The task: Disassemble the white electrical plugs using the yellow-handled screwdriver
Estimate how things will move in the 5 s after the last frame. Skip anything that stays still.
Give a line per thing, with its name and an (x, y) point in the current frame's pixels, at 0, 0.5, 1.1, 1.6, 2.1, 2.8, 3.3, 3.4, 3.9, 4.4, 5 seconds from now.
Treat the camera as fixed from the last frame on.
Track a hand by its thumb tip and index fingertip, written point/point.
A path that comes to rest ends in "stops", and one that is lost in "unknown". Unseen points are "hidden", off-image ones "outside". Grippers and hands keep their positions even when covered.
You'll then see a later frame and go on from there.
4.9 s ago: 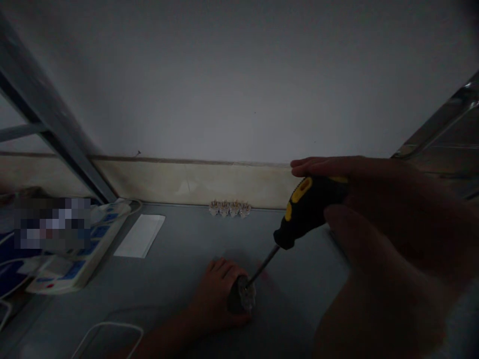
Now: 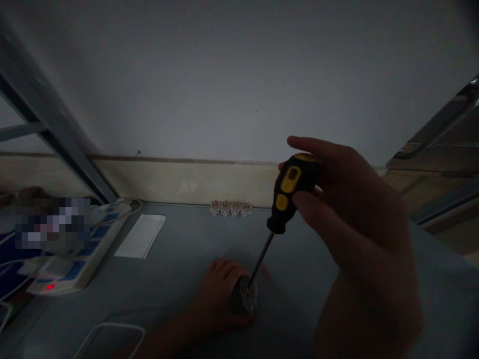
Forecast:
yellow and black screwdriver: (281, 213) (274, 211) (282, 210) (278, 212) (282, 216) (281, 218) (292, 225) (294, 225) (289, 221) (282, 219) (281, 217)
right hand: (292, 193)/(291, 145) (284, 196)/(295, 133) (303, 194)/(306, 135) (298, 195)/(300, 138) (300, 198)/(299, 143) (278, 205)/(288, 148) (295, 202)/(316, 168) (292, 202)/(331, 164) (314, 195)/(323, 163) (312, 201)/(312, 163) (301, 190)/(305, 159)

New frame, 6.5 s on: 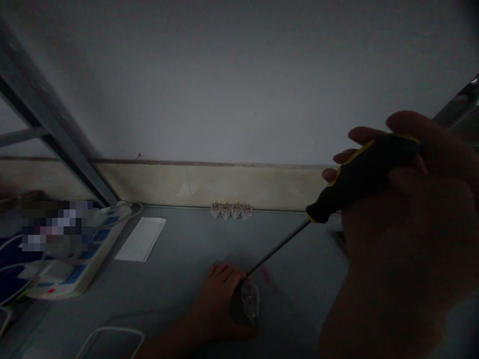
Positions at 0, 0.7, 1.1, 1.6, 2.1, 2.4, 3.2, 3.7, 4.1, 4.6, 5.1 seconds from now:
yellow and black screwdriver: (328, 201) hidden (303, 228) (259, 247) (252, 246) (252, 252) stops
translucent plug face plate: (251, 296) (250, 295) (250, 295) (250, 295) (250, 295) (252, 300) (251, 303) (252, 287) (254, 296) (255, 299) (263, 289)
small screw: (247, 274) (235, 265) hidden hidden hidden (229, 261) stops
left hand: (251, 337)/(249, 283) (231, 269)/(233, 270) (232, 276)/(238, 276) (227, 267)/(235, 267) (251, 317)/(244, 271) (256, 341)/(252, 287) (259, 347)/(249, 292) (248, 323)/(251, 288) (251, 330)/(250, 297) (255, 334)/(249, 296) (250, 329)/(251, 291)
right hand: (380, 173)/(390, 119) (386, 171)/(406, 121) (340, 190)/(358, 179) (295, 230)/(294, 227) (286, 235)/(286, 231) (279, 243)/(277, 236) (277, 258)/(272, 245) (242, 300)/(248, 277) (246, 305)/(254, 294) (244, 300)/(254, 296) (255, 273)/(249, 271)

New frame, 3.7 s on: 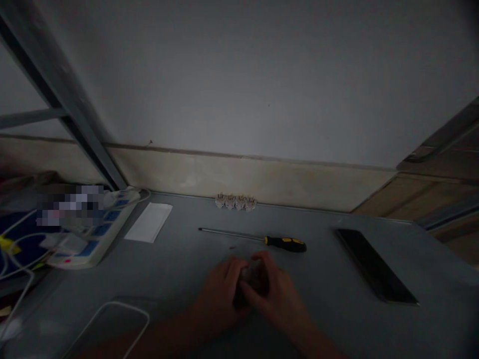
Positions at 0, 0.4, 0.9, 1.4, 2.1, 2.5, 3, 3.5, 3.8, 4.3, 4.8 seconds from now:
white plug back shell: (250, 281) (250, 288) (248, 291) (249, 286) (258, 322) stops
translucent plug face plate: (253, 272) (254, 280) (255, 282) (264, 274) (253, 268) (249, 272) (245, 278) (242, 282) (243, 281) (245, 281) (245, 278)
brass plug pin: hidden hidden hidden hidden hidden (254, 273) (250, 274) (247, 275) (254, 258) (255, 253) hidden
left hand: (248, 302)/(252, 272) (250, 309)/(251, 280) (254, 312)/(250, 279) (250, 308)/(252, 275) (252, 294)/(245, 256) (250, 290)/(248, 261) (246, 293)/(246, 271) (243, 291)/(239, 275) (248, 296)/(239, 276) (249, 302)/(243, 278) (246, 294)/(249, 266)
right hand: (243, 282)/(249, 262) (247, 287)/(255, 278) (246, 282)/(255, 280) (257, 258)/(251, 257) (260, 263)/(249, 256) (257, 269)/(243, 254) (253, 273)/(253, 272) (250, 274)/(249, 276) (259, 257)/(258, 258) (262, 254)/(254, 253) (257, 267)/(249, 269)

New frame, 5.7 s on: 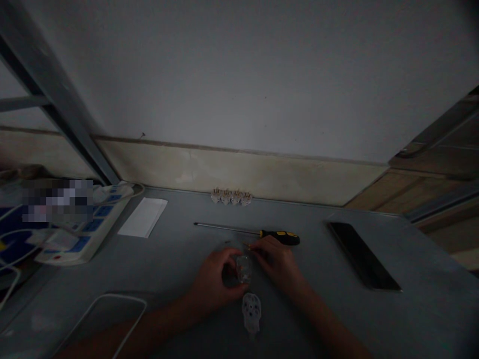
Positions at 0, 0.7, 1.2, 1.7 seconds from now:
translucent plug face plate: (242, 269) (240, 269) (233, 267) (232, 266)
brass plug pin: hidden (240, 265) (246, 253) (248, 253)
left hand: (243, 288)/(243, 257) (243, 285)/(244, 257) (234, 278)/(232, 250) (233, 278)/(232, 252)
right hand: (254, 249)/(250, 250) (244, 267)/(241, 270) (254, 256)/(252, 258) (255, 254)/(255, 258)

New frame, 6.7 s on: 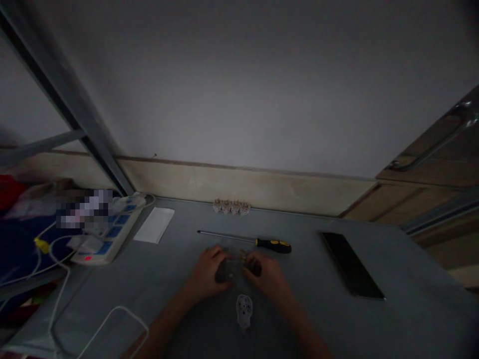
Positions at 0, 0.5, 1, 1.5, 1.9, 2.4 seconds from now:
white plug back shell: (244, 310) (238, 285) (236, 281) stops
translucent plug face plate: (232, 269) (209, 243) (220, 254) (229, 262) (235, 271) (235, 272)
left hand: (229, 285)/(233, 260) (214, 247)/(207, 235) (222, 262)/(221, 241) (229, 272)/(231, 248) (237, 280)/(238, 257) (237, 281)/(240, 253)
right hand: (241, 266)/(247, 268) (247, 299)/(238, 274) (243, 259)/(241, 264) (243, 257)/(242, 256) (240, 260)/(236, 259) (241, 262)/(236, 261)

